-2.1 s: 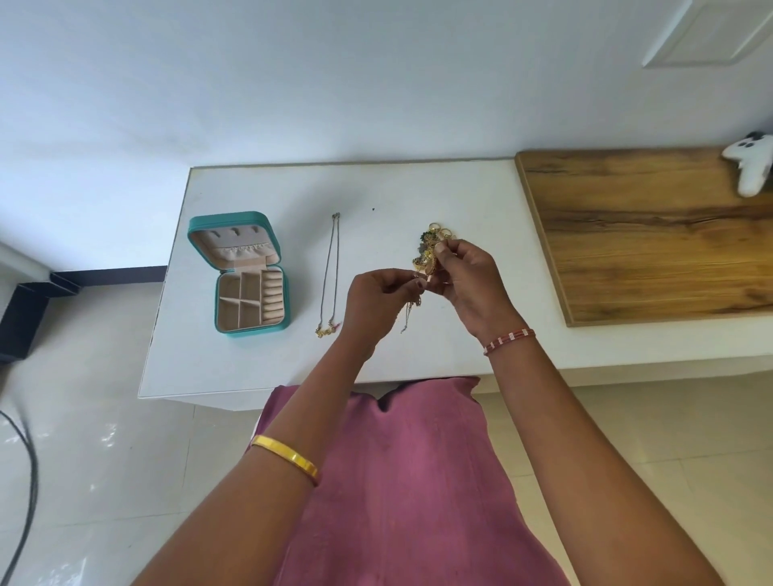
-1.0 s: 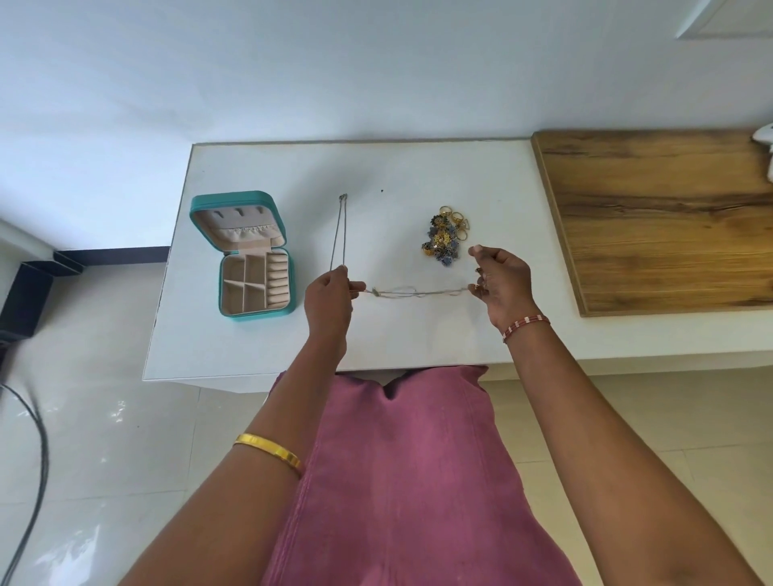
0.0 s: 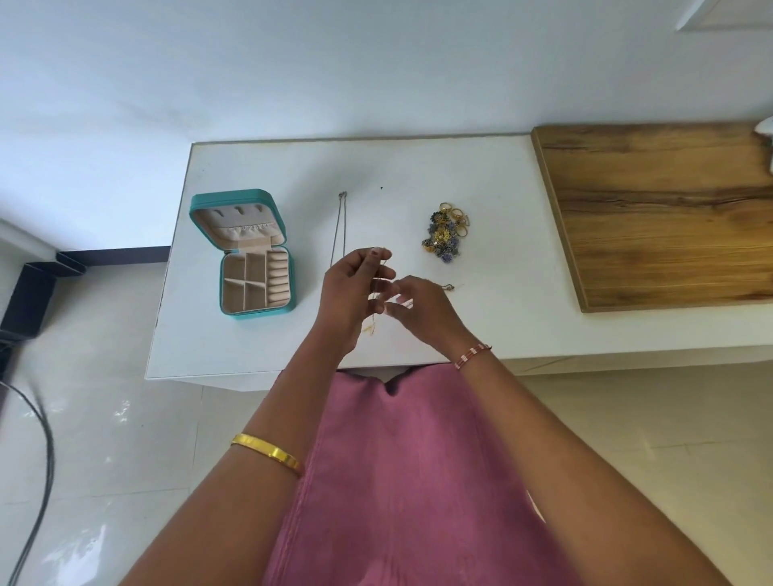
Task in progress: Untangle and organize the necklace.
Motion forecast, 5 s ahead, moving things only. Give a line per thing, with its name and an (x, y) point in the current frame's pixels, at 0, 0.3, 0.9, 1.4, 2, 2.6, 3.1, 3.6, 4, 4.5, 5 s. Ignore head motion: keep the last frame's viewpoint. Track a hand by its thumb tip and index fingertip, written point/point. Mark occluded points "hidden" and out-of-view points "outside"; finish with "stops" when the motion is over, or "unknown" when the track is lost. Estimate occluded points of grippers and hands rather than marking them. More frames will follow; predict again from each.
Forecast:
gold chain necklace with heart pendant: (370, 326) (373, 323) (384, 319) (396, 292) (385, 310) (383, 305) (357, 327) (357, 329) (357, 337) (388, 284) (362, 291)
dark thin chain necklace with charms: (444, 288) (449, 288) (413, 298) (415, 315) (422, 309) (427, 305) (458, 303) stops
left hand: (376, 251)/(391, 257) (383, 259)/(393, 250) (357, 277)/(359, 280) (392, 296)/(396, 279) (384, 294)/(388, 287) (378, 287)/(382, 291) (346, 287)/(362, 285) (358, 291)/(378, 269) (352, 287)/(377, 260) (335, 305)/(346, 335) (253, 279)/(254, 305)
right hand: (381, 304)/(381, 302) (382, 302)/(378, 286) (410, 285)/(404, 283) (398, 278)/(395, 282) (412, 273)/(411, 277) (415, 261)/(423, 284) (441, 261)/(444, 261) (435, 279)/(431, 267) (380, 287)/(374, 289) (474, 215)/(470, 219) (475, 255)/(483, 246)

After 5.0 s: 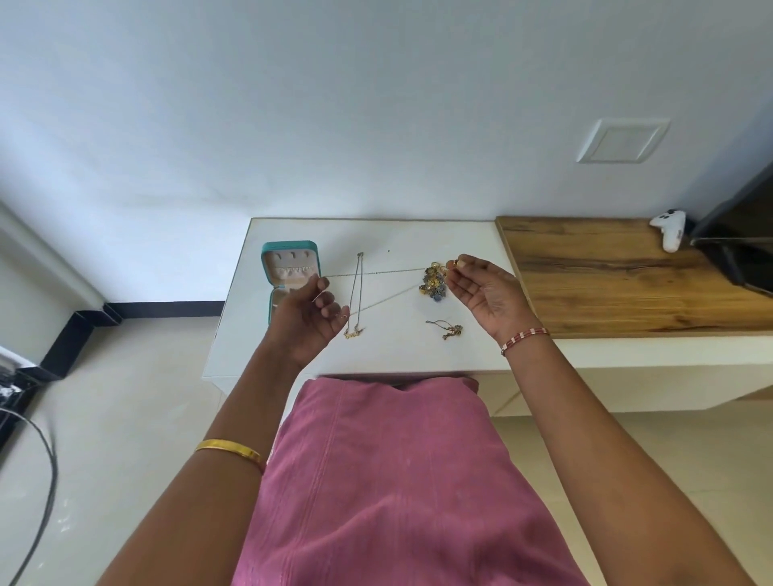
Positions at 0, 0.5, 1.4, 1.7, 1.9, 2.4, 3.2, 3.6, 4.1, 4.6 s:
gold chain necklace with heart pendant: (386, 285) (384, 309) (391, 296) (386, 321) (395, 311) (392, 298) (372, 279) stops
left hand: (320, 276)/(324, 287) (341, 303)/(352, 305) (383, 295)/(407, 306) (380, 304)/(395, 296) (381, 307)/(401, 295) (391, 340)/(403, 321) (365, 339)/(369, 329) (376, 331)/(377, 323) stops
right hand: (454, 268)/(458, 261) (436, 272)/(434, 266) (393, 293)/(392, 290) (389, 308)/(385, 301) (415, 280)/(410, 304) (402, 264)/(394, 272) (392, 257)/(390, 257) (386, 260)/(386, 259) (382, 263)/(383, 262) (379, 263)/(383, 261)

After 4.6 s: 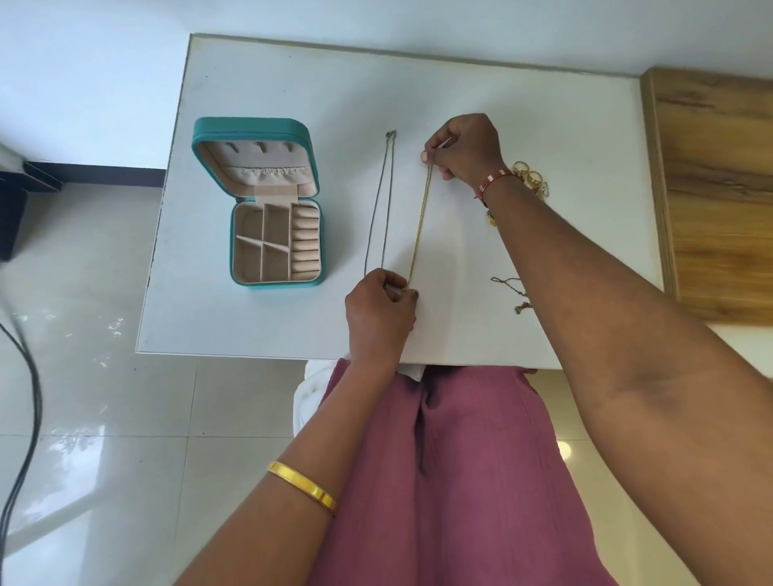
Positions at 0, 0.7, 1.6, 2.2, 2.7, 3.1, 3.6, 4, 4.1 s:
gold chain necklace with heart pendant: (420, 225) (443, 252) stops
dark thin chain necklace with charms: (516, 294) (516, 294) (520, 294) (546, 313) (518, 380) (518, 433) (513, 445) (487, 480) (481, 485)
left hand: (407, 291)/(406, 286) (464, 297)/(473, 299) (498, 327)/(510, 327) (526, 324)/(560, 315) (543, 396)/(565, 407) (528, 440)/(605, 503) (539, 508)/(562, 523) (521, 493)/(530, 475) (524, 485)/(527, 472)
right hand: (422, 156)/(429, 151) (534, 241)/(531, 240) (545, 284)/(536, 287) (651, 254)/(648, 271) (672, 342)/(661, 341) (574, 430)/(564, 422) (605, 452)/(562, 430) (567, 527)/(547, 498) (578, 523)/(571, 523)

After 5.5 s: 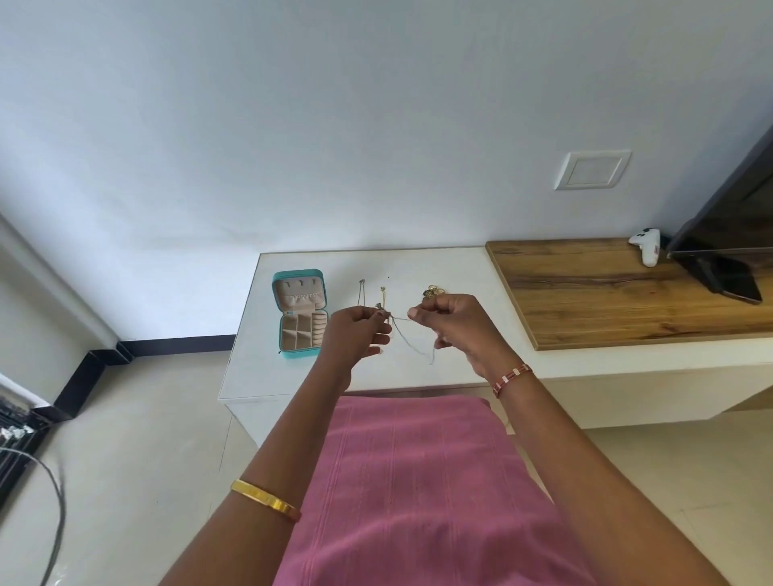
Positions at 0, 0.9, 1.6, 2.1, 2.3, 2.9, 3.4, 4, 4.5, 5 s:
dark thin chain necklace with charms: (408, 332) (411, 312) (361, 321) (409, 298) (410, 298) (420, 294) (413, 296) (402, 316) (391, 330) (393, 336)
left hand: (382, 311)/(389, 319) (330, 331)/(342, 328) (421, 309)/(426, 295) (361, 310)/(359, 321) (372, 306)/(372, 313) (374, 340)/(385, 333) (364, 342)/(377, 332) (388, 349)/(405, 320) (409, 359)/(392, 311) (414, 362)/(391, 312)
right hand: (409, 309)/(413, 314) (516, 261)/(514, 274) (420, 275)/(418, 286) (462, 246)/(472, 264) (463, 248)/(469, 267) (457, 256)/(453, 223) (447, 266)/(441, 226) (421, 292)/(410, 289) (392, 336)/(403, 343) (398, 349)/(409, 357)

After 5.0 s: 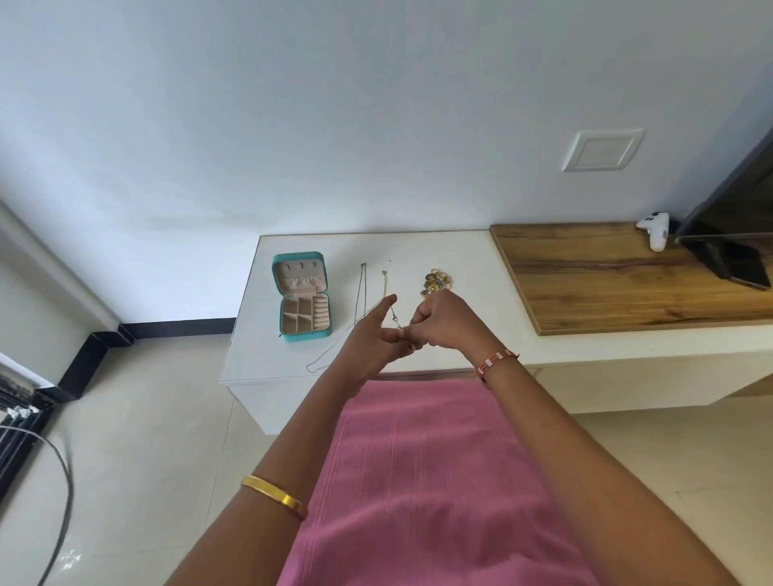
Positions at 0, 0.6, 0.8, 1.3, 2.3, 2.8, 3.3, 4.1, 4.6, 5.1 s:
dark thin chain necklace with charms: (395, 320) (394, 328) (393, 327) (399, 320) (403, 332) (399, 328) (390, 328) (385, 333) (388, 333) (395, 324)
left hand: (416, 346)/(393, 295) (412, 346)/(388, 300) (409, 348)/(387, 298) (408, 344)/(378, 293) (395, 327)/(400, 333) (386, 334)/(396, 328) (370, 319)/(380, 313) (377, 311)/(385, 310) (380, 310)/(386, 306) (385, 304)/(405, 316)
right hand: (400, 333)/(411, 341) (410, 316)/(409, 320) (400, 319)/(409, 336) (407, 324)/(409, 330) (406, 313)/(406, 320) (406, 319)/(403, 322) (395, 328)/(392, 334) (391, 317)/(391, 316) (392, 320)/(391, 316) (404, 294)/(401, 301)

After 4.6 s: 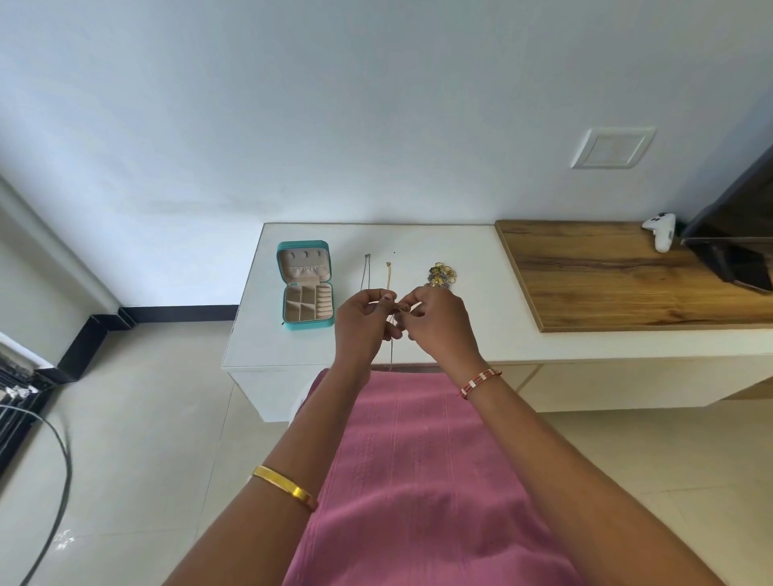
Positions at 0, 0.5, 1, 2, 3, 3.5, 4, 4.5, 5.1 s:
dark thin chain necklace with charms: (394, 324) (401, 315) (413, 306) (412, 284) (418, 316) (389, 319) (364, 319) (386, 332) (413, 303)
left hand: (386, 300)/(393, 296) (392, 295)/(412, 307) (404, 289)/(409, 269) (341, 290)/(347, 295) (361, 319)/(371, 320) (389, 298)/(419, 311) (373, 283)/(407, 281) (405, 316)/(440, 305) (402, 348)/(415, 298)
right hand: (398, 310)/(397, 307) (412, 285)/(408, 292) (420, 285)/(421, 291) (486, 275)/(480, 278) (430, 278)/(429, 286) (390, 313)/(392, 310) (427, 281)/(419, 302) (412, 268)/(394, 289) (442, 251)/(439, 251)

